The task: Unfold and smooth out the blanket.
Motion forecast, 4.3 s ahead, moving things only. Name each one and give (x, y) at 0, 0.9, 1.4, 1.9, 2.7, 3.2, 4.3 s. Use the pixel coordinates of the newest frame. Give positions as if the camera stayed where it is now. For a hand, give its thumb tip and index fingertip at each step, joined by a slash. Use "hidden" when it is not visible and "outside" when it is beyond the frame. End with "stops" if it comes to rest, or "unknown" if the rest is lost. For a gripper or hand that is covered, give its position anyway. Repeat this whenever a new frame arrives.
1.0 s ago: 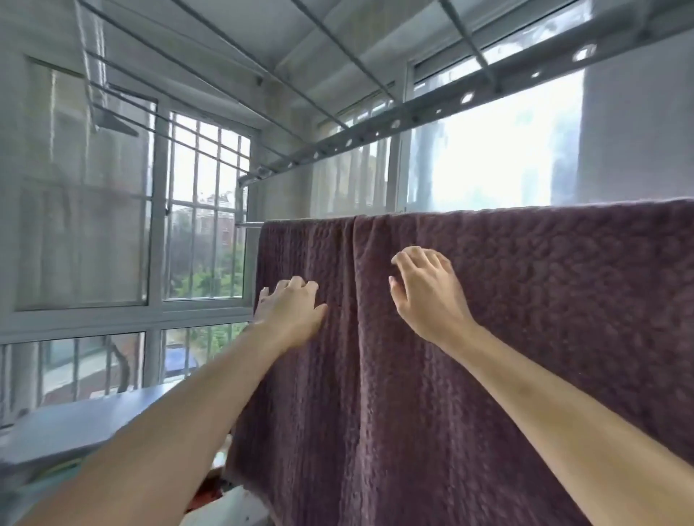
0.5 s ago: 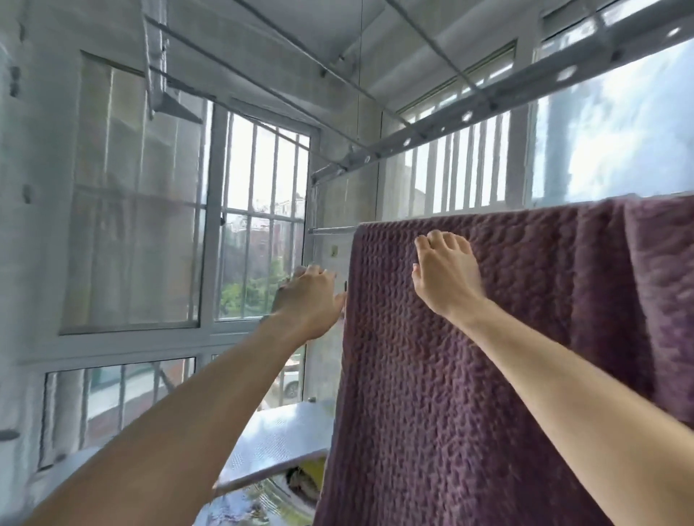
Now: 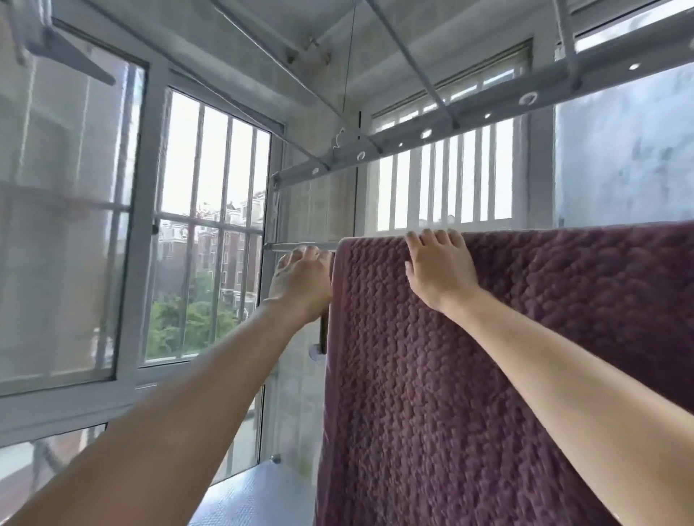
purple quilted blanket: (510, 401) (433, 349) (438, 365) (406, 343) (408, 339) (466, 362) outside
left hand: (325, 272)/(326, 257) (346, 247)/(349, 245) (348, 247)/(352, 248) (346, 247)/(346, 244) (340, 247)/(348, 244) (446, 240)/(452, 241) outside
right hand: (408, 258)/(411, 231) (383, 244)/(387, 240) (393, 246)/(397, 242) (354, 236)/(360, 241) (371, 225)/(390, 245) (469, 237)/(488, 246) outside

